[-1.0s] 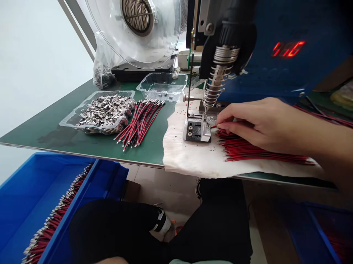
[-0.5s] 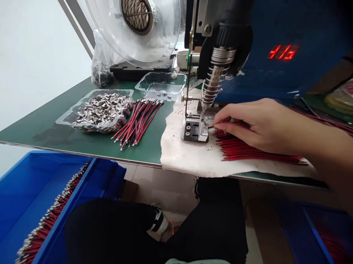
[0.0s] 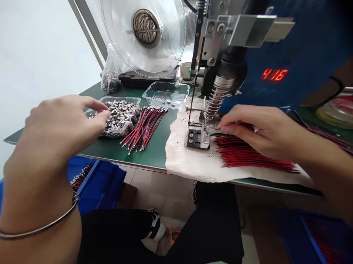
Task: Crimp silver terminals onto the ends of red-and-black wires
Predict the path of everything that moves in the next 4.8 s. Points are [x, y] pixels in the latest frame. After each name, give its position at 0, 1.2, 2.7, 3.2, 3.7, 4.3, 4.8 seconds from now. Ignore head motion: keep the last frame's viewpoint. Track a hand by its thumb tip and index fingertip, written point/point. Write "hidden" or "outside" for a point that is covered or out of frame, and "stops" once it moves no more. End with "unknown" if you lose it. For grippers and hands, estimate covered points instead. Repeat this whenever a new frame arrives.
red-and-black wire: [217, 129] [214, 127] [210, 129] [210, 129] [209, 128] stops
left hand: [117, 115]/[107, 114] [145, 108]/[147, 100] [206, 125]/[203, 124] [206, 124]/[202, 126] [204, 124]/[200, 124] [204, 123]/[201, 127] [203, 124]/[201, 127]
right hand: [225, 127]/[218, 132] [207, 130]/[219, 134] [211, 130]/[216, 135] [211, 128]/[215, 134] [211, 128]/[215, 133] [209, 128]/[215, 135] [207, 127]/[215, 135]

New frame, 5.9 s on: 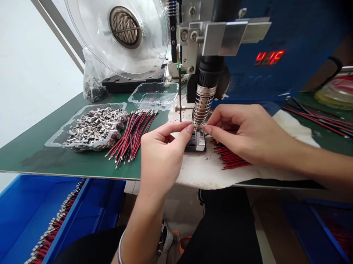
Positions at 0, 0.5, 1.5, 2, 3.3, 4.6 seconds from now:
red-and-black wire: [203, 128] [202, 128] [209, 129] [209, 128] [222, 126] [224, 126]
left hand: [197, 127]/[193, 125] [196, 127]/[193, 125] [197, 127]/[192, 128] [197, 124]/[192, 128] [197, 128]/[192, 131] [189, 117]/[176, 147]
right hand: [202, 128]/[210, 137] [201, 129]/[211, 136] [211, 125]/[212, 132] [213, 123]/[210, 130] [209, 128]/[206, 135] [209, 129]/[207, 137]

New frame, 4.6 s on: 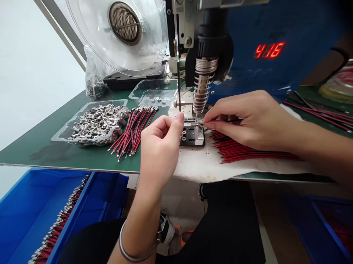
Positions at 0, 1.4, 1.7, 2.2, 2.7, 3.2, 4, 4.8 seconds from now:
red-and-black wire: [222, 120] [222, 121] [220, 122] [222, 129] [193, 130] [143, 115] hidden hidden
small silver terminal: [196, 123] [196, 124] [196, 124] [203, 123] [162, 71] [147, 95] hidden hidden
left hand: [188, 111]/[175, 141] [182, 112]/[176, 142] [183, 112]/[176, 142] [177, 119]/[184, 134] [206, 127]/[210, 136] [146, 117]/[144, 124] [116, 118]/[108, 124] [127, 113]/[126, 112]
right hand: [207, 123]/[205, 132] [208, 124]/[204, 131] [209, 125]/[206, 131] [218, 126]/[218, 133] [226, 155]/[227, 139] [221, 139]/[236, 140] [219, 138]/[222, 137] [222, 135]/[222, 138]

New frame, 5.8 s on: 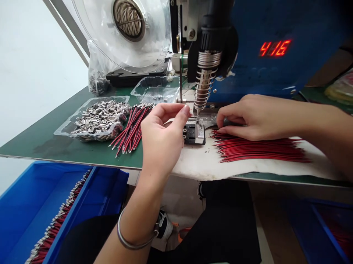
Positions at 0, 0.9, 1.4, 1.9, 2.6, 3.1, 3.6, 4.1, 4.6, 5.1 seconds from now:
red-and-black wire: hidden hidden [215, 119] [206, 120] [204, 123] stops
small silver terminal: [189, 106] [191, 117] [195, 118] stops
left hand: [191, 107]/[187, 113] [195, 117]/[190, 119] [196, 118]/[195, 120] stops
right hand: [218, 133]/[221, 132] [219, 130]/[218, 132] [216, 121]/[216, 122] [206, 122]/[205, 125] [206, 121]/[209, 128] [205, 121]/[208, 126] stops

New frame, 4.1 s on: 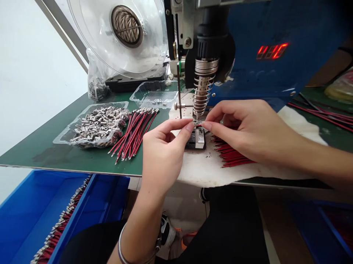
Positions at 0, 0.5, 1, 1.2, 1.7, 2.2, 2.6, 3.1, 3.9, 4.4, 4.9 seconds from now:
right hand: [202, 124]/[208, 131] [203, 127]/[206, 132] [203, 125]/[207, 131] [203, 126]/[208, 132] [203, 125]/[208, 132] [199, 125]/[208, 131] [196, 127]/[207, 132] [189, 126]/[207, 132] stops

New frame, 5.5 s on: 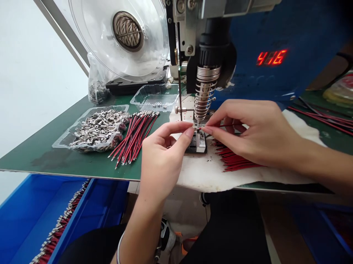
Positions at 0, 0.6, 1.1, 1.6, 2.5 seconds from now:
left hand: [195, 128]/[192, 129] [196, 126]/[192, 130] [198, 128]/[193, 131] [197, 125]/[194, 137] [197, 129]/[195, 134]

